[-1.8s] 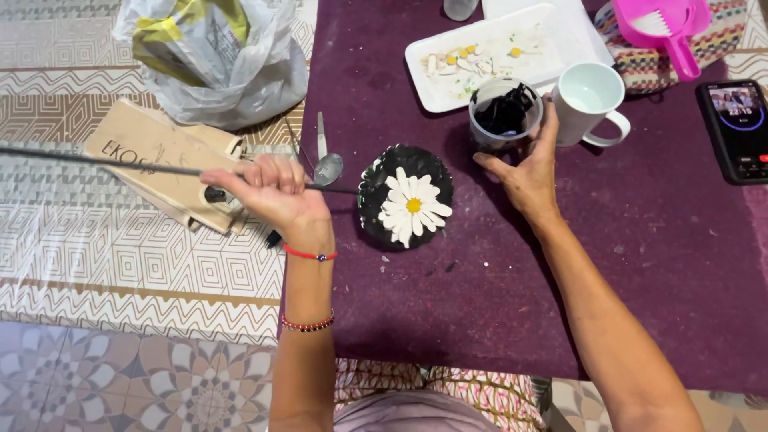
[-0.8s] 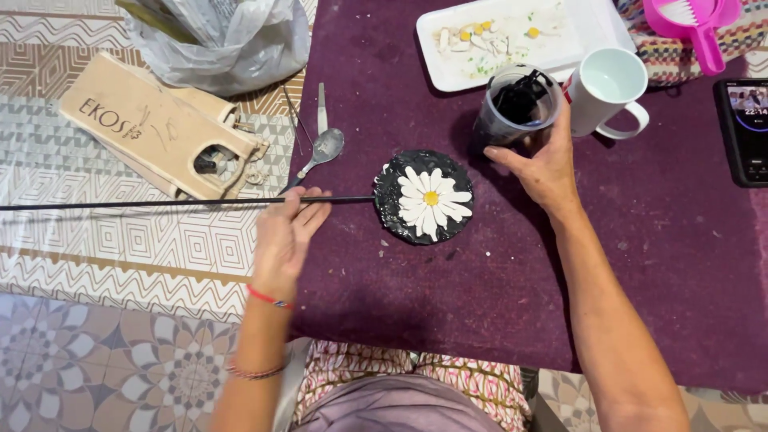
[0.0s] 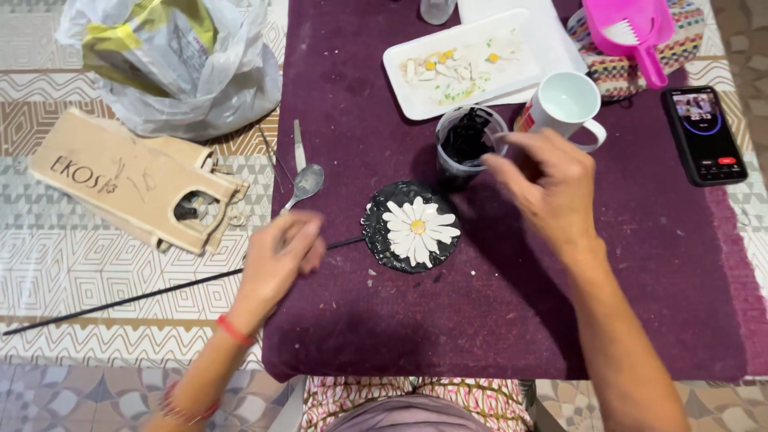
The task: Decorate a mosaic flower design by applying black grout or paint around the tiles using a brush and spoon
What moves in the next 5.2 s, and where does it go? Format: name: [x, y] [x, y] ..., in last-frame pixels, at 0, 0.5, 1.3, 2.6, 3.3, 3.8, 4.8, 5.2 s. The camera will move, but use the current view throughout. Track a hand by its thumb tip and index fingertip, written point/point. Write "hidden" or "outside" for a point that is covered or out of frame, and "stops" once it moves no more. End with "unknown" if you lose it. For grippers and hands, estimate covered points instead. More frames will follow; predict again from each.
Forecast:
clear plastic cup of black grout: [467, 145] [478, 139] [371, 148] [489, 123] [499, 131] [499, 129] stops
white mug with colorful print: [558, 110] [558, 110] [558, 110] [608, 72] [582, 62] [570, 62] [558, 58] [570, 47]
blue-handled brush: hidden hidden [376, 162] [506, 144] [518, 148] stops
left hand: [322, 225]/[325, 219] [481, 184]/[479, 100] [392, 168]/[342, 112] [481, 167]/[467, 102] [492, 177]/[478, 111] [494, 174]/[476, 109] stops
right hand: [486, 157]/[504, 138] [500, 159]/[508, 158] [407, 189]/[399, 160] [683, 51]/[729, 64] [658, 28]/[728, 30] [651, 20]/[723, 16] [643, 17]/[710, 7] [652, 7]/[720, 1]

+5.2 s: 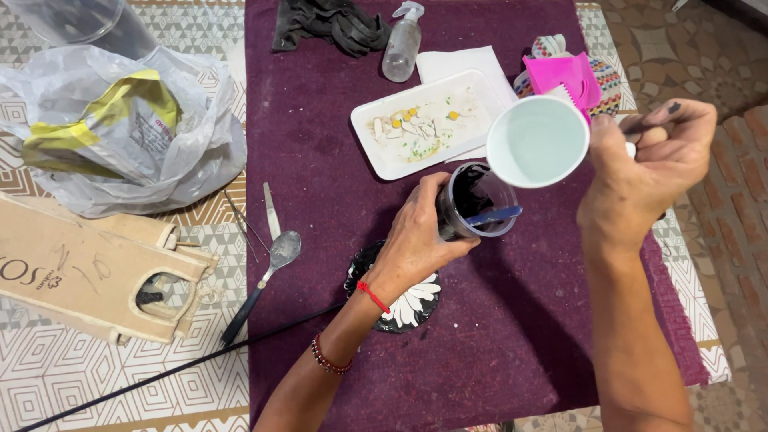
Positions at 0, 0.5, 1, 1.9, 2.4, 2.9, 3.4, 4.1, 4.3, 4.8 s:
clear plastic cup of black grout: [475, 203] [454, 187] [434, 215] [374, 236] [387, 241] [388, 253] [387, 254] [385, 238] [378, 243] [387, 247]
white mug with colorful print: [538, 143] [536, 160] [534, 169] [526, 171] stops
blue-handled brush: [493, 216] [470, 201] [447, 216] [384, 233] [408, 234] [402, 252] [378, 255] [389, 241] [376, 251] [386, 245]
left hand: [475, 242]/[452, 180] [461, 223]/[433, 149] [438, 224]/[410, 169] [375, 235]/[338, 195] [390, 276]/[361, 211] [386, 272]/[370, 214] [382, 252]/[366, 212] [366, 240]/[360, 202] [369, 239]/[353, 201] [375, 241]/[362, 204]
right hand: [602, 115]/[657, 122] [581, 158]/[599, 161] [561, 197]/[560, 179] [401, 243]/[401, 225] [437, 259]/[429, 246] [439, 263]/[415, 268] [413, 279]/[390, 276] [434, 259]/[402, 257] [404, 273]/[397, 264] [399, 260]/[398, 253]

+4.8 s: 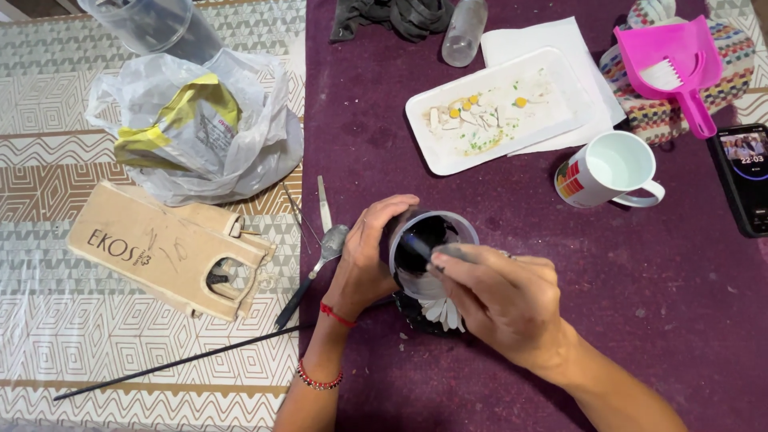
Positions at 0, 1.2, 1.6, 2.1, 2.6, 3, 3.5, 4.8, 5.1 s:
clear plastic cup of black grout: [431, 252] [425, 232] [414, 248] [417, 254] [426, 255] [425, 262] [407, 263] [427, 262] [423, 258]
blue-handled brush: [427, 253] [441, 226] [414, 252] [413, 263] [417, 264] [429, 251] [420, 268] [436, 253] [427, 258]
left hand: [419, 244]/[407, 205] [404, 223]/[385, 192] [391, 217]/[377, 203] [393, 225]/[377, 209] [408, 235]/[393, 209] [411, 237]/[400, 211] [417, 250]/[388, 215] [417, 255]/[402, 219] [414, 253]/[397, 215]
right hand: [441, 270]/[439, 263] [483, 254]/[457, 241] [442, 277]/[433, 264] [436, 285]/[429, 271] [443, 288]/[432, 275] [442, 271]/[429, 259] [458, 304]/[437, 289] [472, 275]/[441, 265] [464, 282]/[438, 271]

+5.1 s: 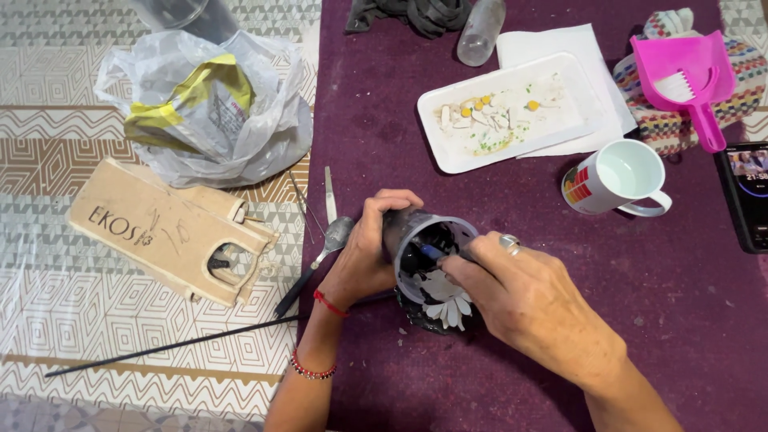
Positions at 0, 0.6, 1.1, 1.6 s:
clear plastic cup of black grout: [430, 253] [430, 227] [425, 224] [424, 222]
blue-handled brush: [434, 253] [438, 236] [429, 235] [430, 232]
left hand: [420, 248]/[406, 209] [396, 224]/[395, 184] [393, 214]/[386, 182] [393, 213]/[385, 181]
right hand: [470, 279]/[445, 266] [455, 251]/[449, 238] [444, 242]/[439, 229] [445, 237]/[438, 226]

